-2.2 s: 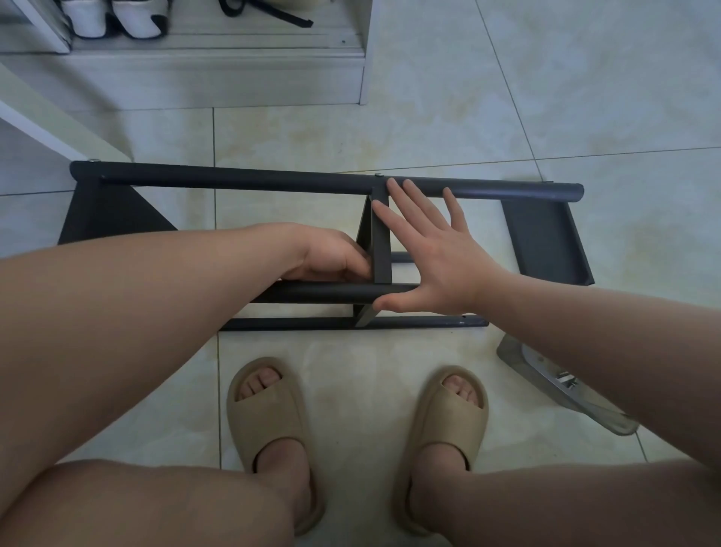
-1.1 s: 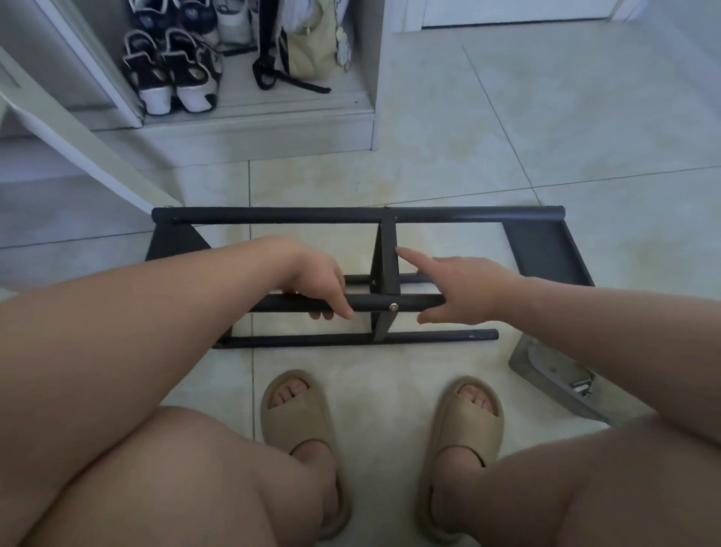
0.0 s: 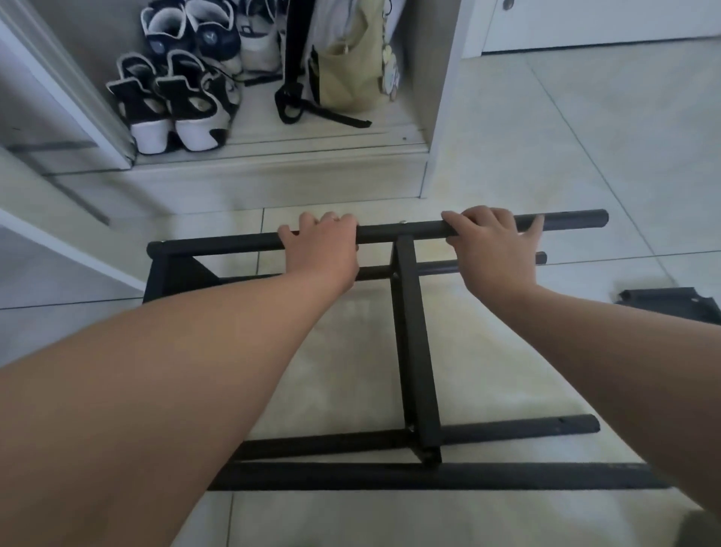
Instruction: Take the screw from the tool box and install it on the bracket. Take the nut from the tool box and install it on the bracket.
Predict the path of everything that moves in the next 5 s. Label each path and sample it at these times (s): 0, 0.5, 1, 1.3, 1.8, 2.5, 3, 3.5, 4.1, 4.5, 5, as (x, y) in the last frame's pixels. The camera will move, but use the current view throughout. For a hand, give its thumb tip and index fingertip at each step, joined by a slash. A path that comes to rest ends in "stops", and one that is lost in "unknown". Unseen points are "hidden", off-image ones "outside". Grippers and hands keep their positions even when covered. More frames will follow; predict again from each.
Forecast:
black metal shelf bracket: (389, 344) (371, 326) (371, 326) (371, 326) (371, 326) (371, 326) (371, 326) (371, 326) (375, 331) (373, 335) (374, 338)
silver screw: hidden hidden hidden hidden hidden hidden hidden (620, 480) (493, 482) (455, 513) (448, 500)
left hand: (341, 245)/(350, 237) (384, 282)/(365, 241) (643, 495)/(620, 399) outside outside outside outside (493, 414)/(487, 380) (426, 472)/(410, 447) (423, 479)/(419, 462) (424, 483)/(422, 468)
right hand: (458, 237)/(449, 221) (478, 271)/(489, 226) outside outside outside outside outside (626, 491)/(654, 508) (486, 483)/(495, 489) (459, 527)/(459, 518) (448, 531)/(464, 522)

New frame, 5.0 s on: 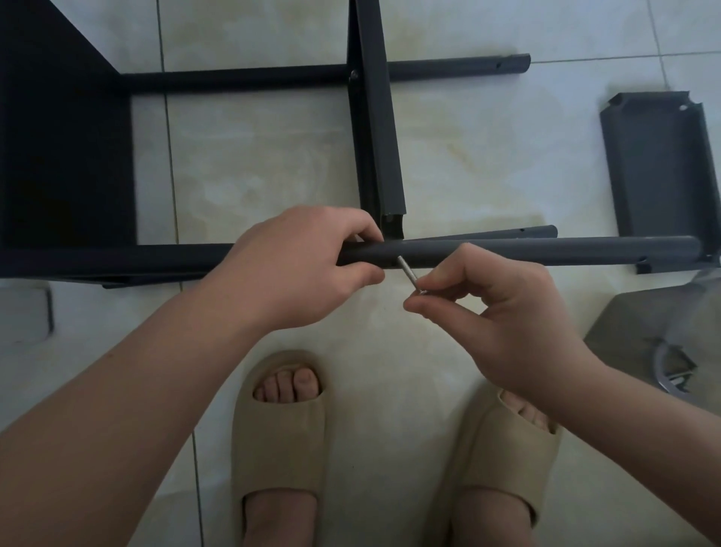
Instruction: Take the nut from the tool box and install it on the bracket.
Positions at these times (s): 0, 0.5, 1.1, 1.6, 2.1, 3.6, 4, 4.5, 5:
silver screw: (410, 274) (397, 272) hidden hidden (395, 268) (394, 261) (392, 269) hidden hidden
left hand: (384, 266)/(383, 253) (384, 268)/(407, 251) (385, 263)/(402, 258) (384, 260)/(405, 257) (384, 261)/(406, 254) (387, 257)/(409, 250) (385, 259)/(405, 254) (387, 258)/(388, 235) (400, 207)/(387, 235)
right hand: (409, 301)/(426, 293) (392, 290)/(409, 288) (402, 279)/(397, 284) (399, 281)/(399, 284) (401, 280)/(401, 281) (400, 277)/(402, 280) (399, 280)/(401, 283) (399, 266)/(407, 274) (399, 254)/(429, 250)

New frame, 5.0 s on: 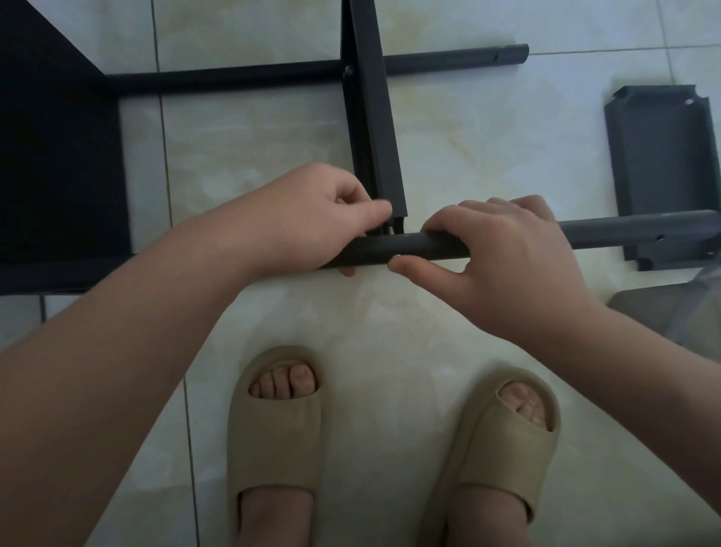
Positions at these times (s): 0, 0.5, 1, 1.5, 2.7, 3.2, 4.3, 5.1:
black metal shelf bracket: (327, 138) (327, 133) (323, 130) (321, 111) (320, 121) stops
left hand: (398, 200)/(385, 229) (402, 183)/(379, 217) (398, 181)/(373, 214) (399, 174)/(371, 214) (656, 381)/(649, 360) (655, 380)/(639, 366) (696, 258)/(677, 273) (366, 102)/(366, 144)
right hand: (397, 249)/(428, 245) (400, 235)/(423, 222) (391, 222)/(422, 223) (391, 238)/(418, 215) (677, 371)/(674, 334) (648, 331)/(648, 324) outside (436, 218)/(435, 192)

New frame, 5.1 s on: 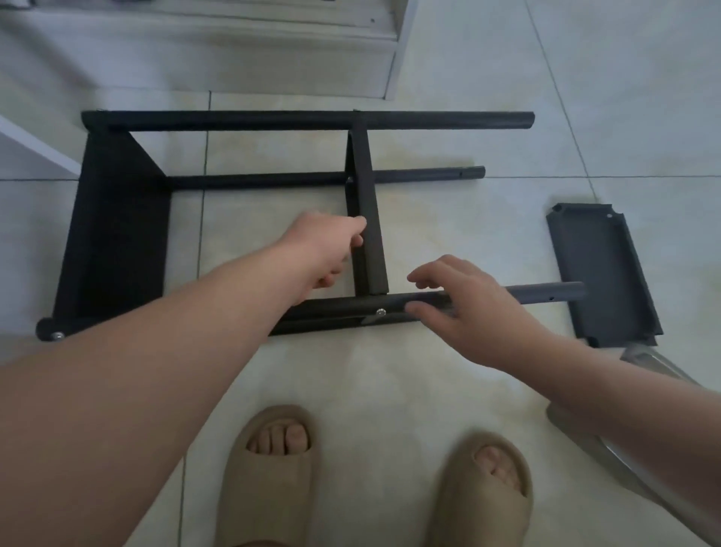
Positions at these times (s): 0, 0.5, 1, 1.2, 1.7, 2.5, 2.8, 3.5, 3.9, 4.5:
black metal shelf bracket: (324, 220) (327, 217) (330, 225) (330, 229) (327, 236) stops
left hand: (362, 221)/(361, 248) (383, 259)/(357, 299) (386, 273)/(354, 307) (385, 283)/(355, 324) (359, 321)/(355, 336) (355, 307)/(367, 312) (361, 313)/(368, 313) (362, 317)/(373, 320) (367, 321)/(379, 322) (368, 318)/(380, 322)
right hand: (409, 302)/(410, 283) (376, 310)/(399, 305) (376, 323)/(403, 316) (373, 333)/(396, 307) (370, 338)/(367, 250) stops

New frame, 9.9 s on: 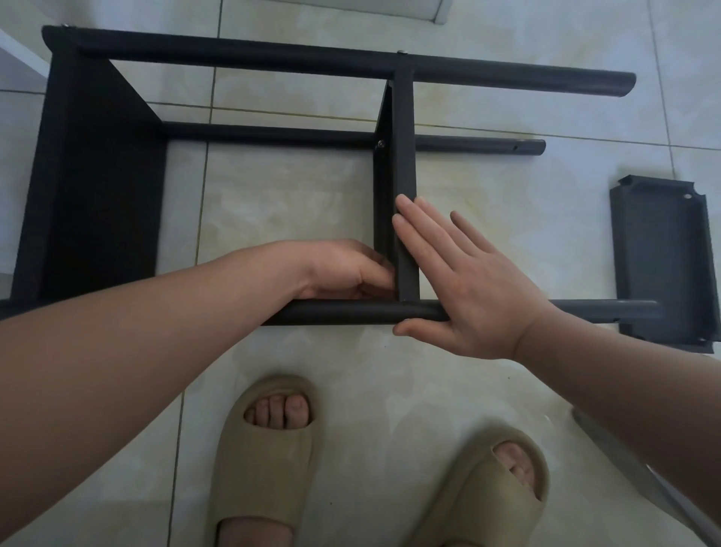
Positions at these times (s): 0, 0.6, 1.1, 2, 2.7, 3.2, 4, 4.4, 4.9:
left hand: (395, 294)/(402, 293) (391, 295)/(401, 300) (392, 294)/(402, 297) (391, 299)/(403, 303) (389, 300)/(398, 311) (391, 299)/(401, 293) (393, 300)/(405, 303) (392, 302)/(408, 306) (391, 298)/(410, 290)

